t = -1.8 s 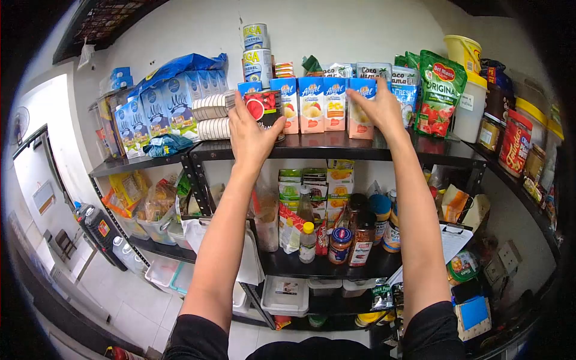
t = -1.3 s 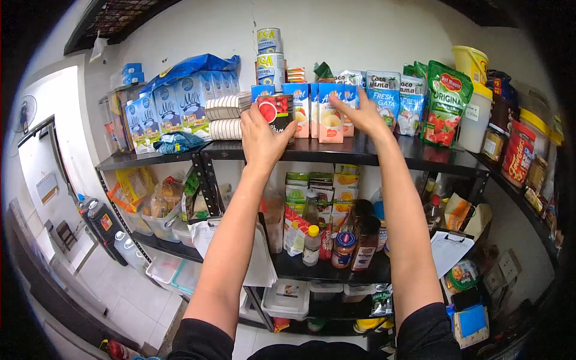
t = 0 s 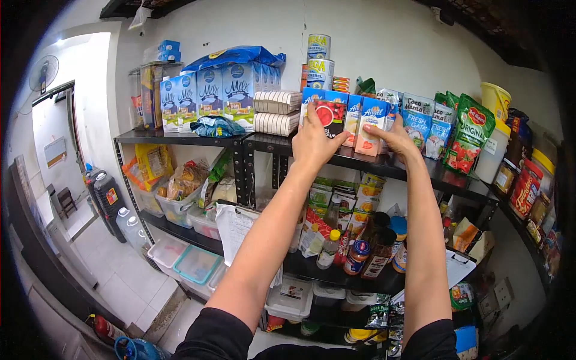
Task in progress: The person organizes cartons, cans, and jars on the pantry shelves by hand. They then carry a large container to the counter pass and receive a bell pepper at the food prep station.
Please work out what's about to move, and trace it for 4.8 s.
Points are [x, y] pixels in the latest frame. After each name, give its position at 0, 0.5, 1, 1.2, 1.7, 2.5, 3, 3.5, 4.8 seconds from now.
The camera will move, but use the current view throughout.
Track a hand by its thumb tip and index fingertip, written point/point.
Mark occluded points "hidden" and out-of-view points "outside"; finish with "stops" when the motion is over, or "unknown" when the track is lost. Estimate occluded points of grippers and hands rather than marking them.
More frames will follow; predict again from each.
whole peeled tomato can: [329, 119] [329, 118] [329, 119] [332, 118] [347, 119] [350, 125] [371, 126] [382, 132] [364, 133]
Angel creamer carton: [372, 127] [416, 139] [401, 135] [387, 130] [384, 132] [385, 129] [396, 137] [405, 139] [397, 131]
Angel creamer carton: [337, 97] [337, 97] [337, 97] [337, 97] [337, 97] [343, 100] [357, 106] [369, 107] [354, 105]
Angel creamer carton: [353, 120] [353, 120] [353, 120] [353, 120] [353, 120] [366, 111] [380, 109] [386, 111] [376, 106]
blue Angel carton: hidden [431, 143] [415, 138] hidden hidden hidden hidden hidden hidden
left hand: [348, 135]/[307, 102] [346, 134]/[309, 103] [346, 133]/[307, 103] [345, 136]/[310, 104] [359, 139]/[321, 108] [366, 132]/[323, 109] [383, 142]/[340, 105] [394, 147]/[349, 112] [374, 134]/[350, 112]
right hand: [366, 126]/[392, 117] [413, 138]/[427, 130] [398, 136]/[409, 123] [384, 131]/[390, 123] [386, 131]/[388, 132] [386, 128]/[393, 128] [411, 113]/[397, 124] [423, 109]/[409, 120] [416, 101]/[383, 114]

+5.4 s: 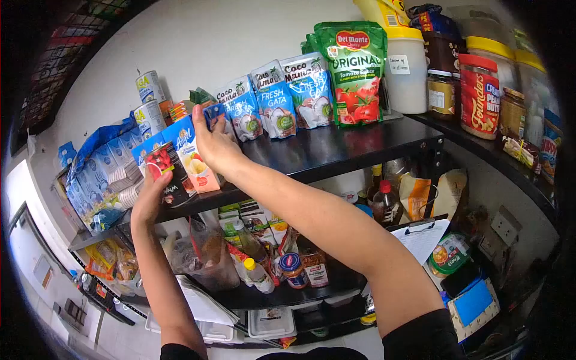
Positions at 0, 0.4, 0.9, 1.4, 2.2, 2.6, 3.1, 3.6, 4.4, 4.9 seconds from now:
Angel creamer carton: [147, 153] [144, 156] [154, 143] stops
Coco Mama coconut milk pouch: [241, 109] [241, 109] [241, 109] [241, 109] [241, 109] [242, 109] [249, 111] [304, 99] [296, 95] [292, 97]
left hand: [168, 172]/[164, 154] [174, 170]/[166, 160] [172, 168]/[138, 152] [170, 169]/[139, 152] [169, 165]/[143, 153] unknown
right hand: [194, 108]/[229, 121] [195, 108]/[229, 123] [273, 81]/[299, 77] [322, 77]/[330, 70] [239, 108]/[254, 98] [230, 96]/[249, 90] [241, 86]/[251, 71] [310, 68]/[315, 47] [311, 139]/[294, 128] [170, 133]/[191, 83]

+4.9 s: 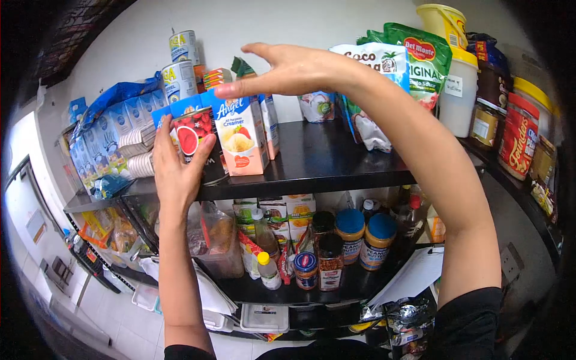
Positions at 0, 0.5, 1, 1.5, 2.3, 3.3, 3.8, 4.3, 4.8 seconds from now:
Angel creamer carton: [239, 133] [280, 121] [237, 133] stops
blue Angel carton: [283, 123] [305, 125] [261, 124] stops
Coco Mama coconut milk pouch: [317, 101] [317, 101] [317, 101] [316, 91] [303, 100] [275, 93] stops
green and orange pouch: [242, 67] [242, 67] [242, 67] [242, 67] [242, 67] [234, 69] [251, 69] [242, 71] [257, 71]
left hand: [209, 139]/[165, 119] [212, 141]/[163, 120] [225, 150]/[153, 107] [226, 152]/[156, 110] [226, 151]/[158, 110] [225, 152]/[157, 110] [221, 151]/[159, 111] [228, 155]/[160, 110] [226, 153]/[160, 109]
right hand: [219, 97]/[247, 47] [269, 111]/[271, 85] [222, 36]/[247, 44] [302, 64]/[303, 61] [301, 50]/[299, 44] [239, 81]/[240, 72] [281, 58]/[277, 55] [272, 72]/[268, 66] [262, 70]/[246, 86]

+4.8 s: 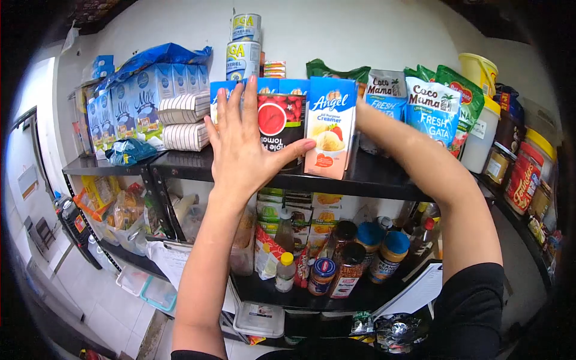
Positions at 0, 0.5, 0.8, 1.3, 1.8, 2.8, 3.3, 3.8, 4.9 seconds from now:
whole peeled tomato can: [280, 130] [281, 129] [280, 127] [281, 128] [282, 129] [262, 131] [225, 127] [234, 122] [234, 122]
Angel creamer carton: [329, 128] [329, 128] [329, 128] [329, 128] [345, 129] [386, 130] [386, 132] [386, 132] [408, 138]
blue Angel carton: hidden hidden hidden hidden hidden [359, 120] [359, 120] [359, 120] [371, 132]
blue Angel carton: [354, 126] [354, 126] [354, 126] [354, 126] [368, 134] [400, 135] [402, 115] [402, 115] hidden
left hand: [306, 144]/[249, 78] [308, 145]/[250, 79] [308, 146]/[250, 81] [305, 145]/[246, 80] [301, 144]/[243, 80] [281, 137]/[237, 112] [251, 134]/[195, 100] [316, 118]/[294, 65] [384, 99]/[365, 86]
right hand: [325, 75]/[305, 86] [328, 83]/[305, 91] [334, 87]/[310, 90] [343, 100]/[335, 88] [337, 117]/[331, 91] [374, 125]/[361, 87] [301, 102]/[309, 73] [353, 68]/[368, 47] [402, 121]/[405, 96]

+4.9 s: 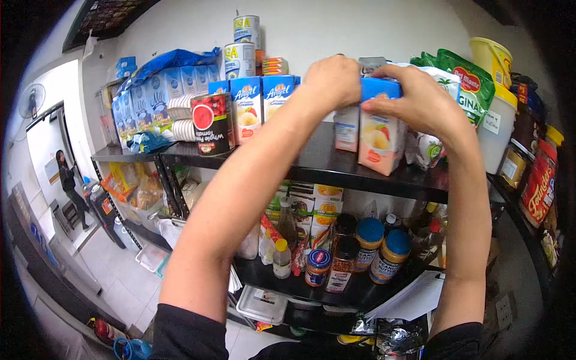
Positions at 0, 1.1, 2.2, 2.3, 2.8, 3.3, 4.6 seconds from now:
Angel creamer carton: [247, 110] [247, 110] [247, 110] [247, 110] [247, 110] [247, 110] [294, 107]
Angel creamer carton: [278, 99] [284, 110] [306, 106] [304, 102] [301, 93] [296, 106] hidden
left hand: [366, 87]/[349, 76] [284, 102]/[293, 70] [302, 101]/[324, 79] [319, 103]/[331, 94] [309, 120]/[306, 117] [297, 78]/[314, 69] [300, 106]/[308, 80]
right hand: [371, 107]/[382, 81] [289, 144]/[305, 131] [296, 152]/[312, 161] [295, 152]/[312, 161] [295, 151]/[314, 165] [299, 151]/[315, 162] [286, 151]/[314, 161]

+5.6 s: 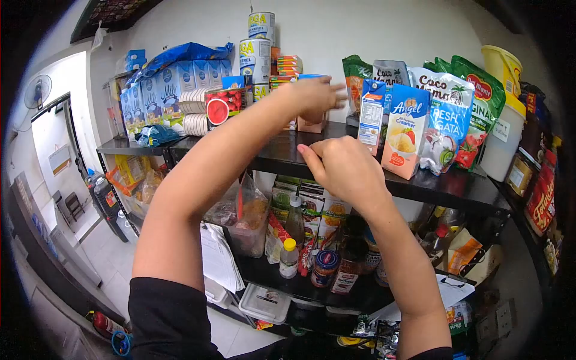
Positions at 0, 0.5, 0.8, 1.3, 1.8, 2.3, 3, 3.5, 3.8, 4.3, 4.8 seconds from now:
Angel creamer carton: [405, 131] [402, 131] [412, 134] [364, 121] [343, 112] [335, 110] [336, 111] [332, 87] [332, 87] hidden hidden
blue Angel carton: [372, 115] [371, 121] [363, 117] [343, 118] hidden hidden hidden hidden hidden hidden hidden
blue Angel carton: hidden hidden [408, 120] [408, 120] [408, 120] [408, 120] [408, 120] [368, 122] [337, 109] stops
left hand: [316, 112]/[344, 108] [365, 96]/[390, 83] [370, 97]/[380, 79] [349, 82]/[367, 76] [349, 103]/[362, 80] [332, 113]/[351, 82] [354, 81]/[367, 64] [400, 115]/[370, 81] [344, 110]/[347, 74] [341, 91]/[353, 85] [293, 56]/[267, 18]
right hand: [304, 152]/[319, 157] [403, 125]/[434, 98] [414, 134]/[427, 111] [367, 121]/[386, 95] [348, 141]/[365, 119] [357, 162]/[366, 170] [389, 151]/[398, 130] [378, 152]/[390, 134] [363, 159]/[370, 162] [367, 156]/[374, 167] [367, 157]/[377, 170]

